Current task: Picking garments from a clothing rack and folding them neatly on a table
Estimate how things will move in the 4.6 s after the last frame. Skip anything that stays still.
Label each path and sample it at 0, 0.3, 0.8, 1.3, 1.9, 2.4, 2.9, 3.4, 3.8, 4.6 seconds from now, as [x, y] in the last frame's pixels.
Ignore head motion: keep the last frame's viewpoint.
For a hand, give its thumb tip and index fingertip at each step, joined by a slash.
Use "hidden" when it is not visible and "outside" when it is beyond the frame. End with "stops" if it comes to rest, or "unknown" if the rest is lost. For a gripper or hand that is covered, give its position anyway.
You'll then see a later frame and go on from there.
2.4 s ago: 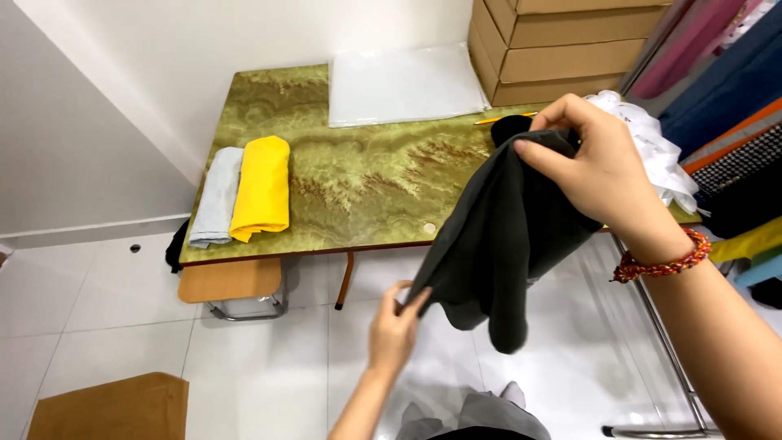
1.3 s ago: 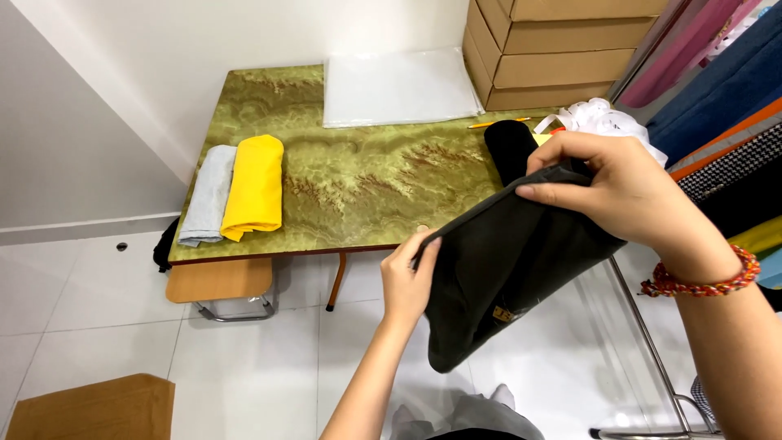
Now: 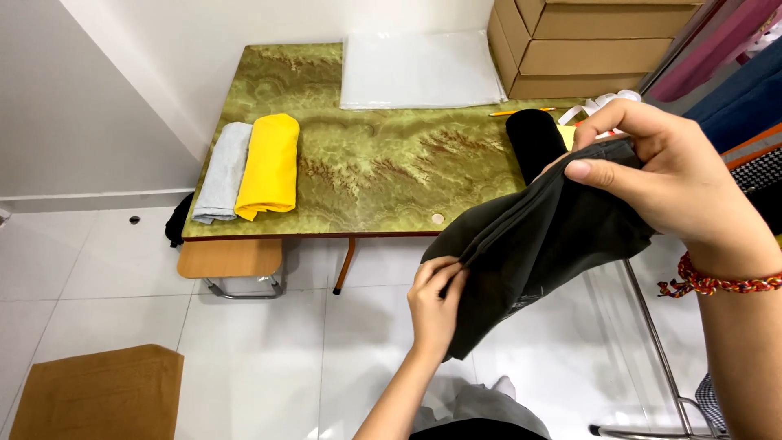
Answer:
dark grey printed T-shirt: [532, 238] [535, 236] [521, 221] [482, 221] [443, 216] [412, 223] [429, 131] [416, 112] [395, 104] [409, 116]
left hand: [462, 271]/[463, 267] [422, 263]/[419, 256] [384, 246]/[372, 233] [362, 271]/[367, 275] [312, 232]/[315, 227] [274, 228]/[275, 226] [287, 123]/[291, 128] [315, 97]/[313, 101] [325, 97]/[322, 108] [323, 114]/[320, 118]
right hand: [570, 165]/[585, 154] [589, 148]/[603, 129] [595, 112]/[618, 102] [534, 131]/[547, 116] [577, 116]/[575, 117] [475, 109]/[479, 100] outside [432, 1]/outside [411, 40]/[417, 43] [366, 116]/[364, 107]

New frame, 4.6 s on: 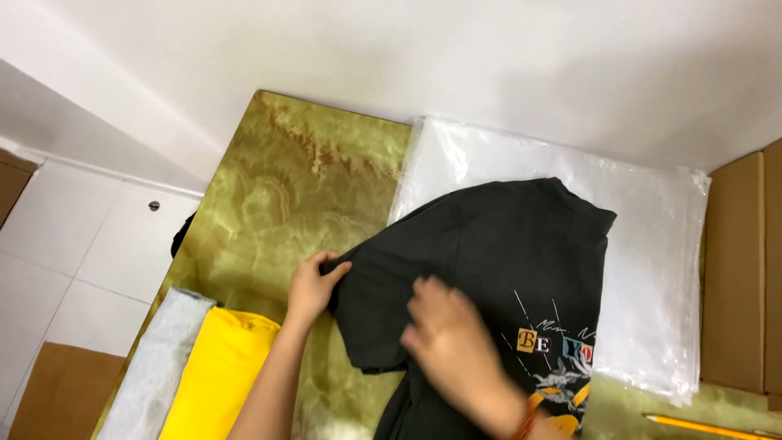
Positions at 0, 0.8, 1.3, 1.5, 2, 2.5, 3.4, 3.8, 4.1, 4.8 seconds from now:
dark grey printed T-shirt: [489, 312] [502, 361] [492, 381] [492, 389] [495, 373] [487, 421] outside outside outside outside
left hand: [348, 264]/[341, 268] [488, 400]/[496, 372] [398, 397]/[391, 367] [414, 397]/[400, 363] [403, 374]/[405, 357] [385, 402]/[380, 394] outside outside outside outside
right hand: [407, 335]/[410, 306] [510, 344]/[512, 308] [529, 347]/[536, 326] [517, 367]/[542, 337] [457, 403]/[444, 396] outside outside outside outside outside

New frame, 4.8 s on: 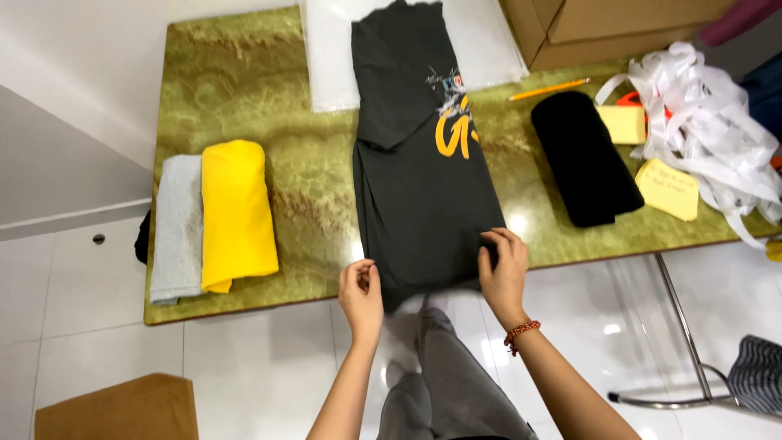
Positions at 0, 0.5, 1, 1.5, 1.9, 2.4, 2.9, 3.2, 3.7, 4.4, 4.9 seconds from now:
dark grey printed T-shirt: [422, 153] [418, 133] [411, 99] [411, 89] [415, 114] [415, 123] [420, 146] [420, 152] [425, 182] [427, 198] [426, 191]
left hand: [373, 269]/[372, 265] [355, 101]/[353, 94] [355, 27]/[338, 45] [355, 24]/[355, 29] [368, 73]/[369, 81] [362, 73]/[361, 64] [369, 117]/[372, 111] [372, 101]/[364, 82] [374, 149]/[380, 128] [383, 161]/[375, 139] [369, 143]/[366, 121]
right hand: [484, 250]/[484, 237] [465, 82]/[469, 66] [436, 11]/[448, 19] [436, 10]/[437, 14] [469, 68]/[451, 69] [440, 61]/[438, 54] [464, 126]/[452, 114] [448, 98]/[442, 73] [470, 138]/[462, 131] [457, 155]/[455, 133] [468, 137]/[466, 118]

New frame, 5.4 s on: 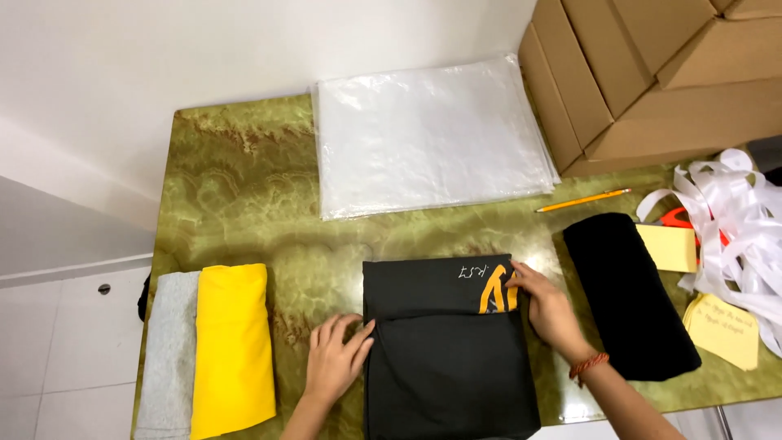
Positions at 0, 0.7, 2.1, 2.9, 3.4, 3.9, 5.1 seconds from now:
dark grey printed T-shirt: [447, 345] [450, 336] [443, 335] [446, 346] [445, 378] [414, 363] [300, 334]
left hand: [370, 341]/[372, 323] [387, 285]/[386, 257] [382, 326]/[396, 273] [373, 333]/[380, 295] [384, 395]/[384, 387] [407, 391]/[416, 353] [368, 377]/[345, 345]
right hand: [536, 297]/[507, 288] [507, 274]/[504, 254] [474, 342]/[486, 302] [507, 319]/[509, 298] [510, 402]/[509, 396] [453, 406]/[452, 366] [365, 371]/[366, 333]

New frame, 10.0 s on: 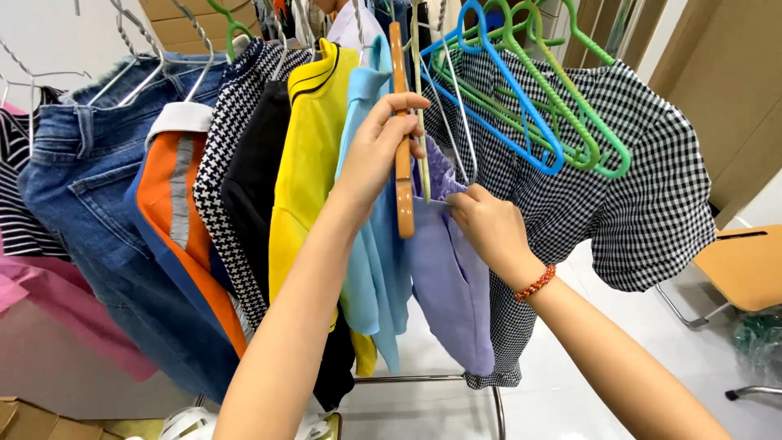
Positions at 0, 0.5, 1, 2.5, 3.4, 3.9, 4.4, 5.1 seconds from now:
lavender shorts: [450, 269] [502, 307] outside hidden outside hidden outside hidden
wooden hanger: [401, 128] [409, 132] [418, 178] hidden hidden hidden hidden hidden
left hand: [413, 116]/[426, 103] [422, 131]/[396, 110] [442, 359]/[452, 339] unknown
right hand: [458, 207]/[453, 205] [481, 217]/[476, 211] [538, 345]/[537, 369] outside outside unknown

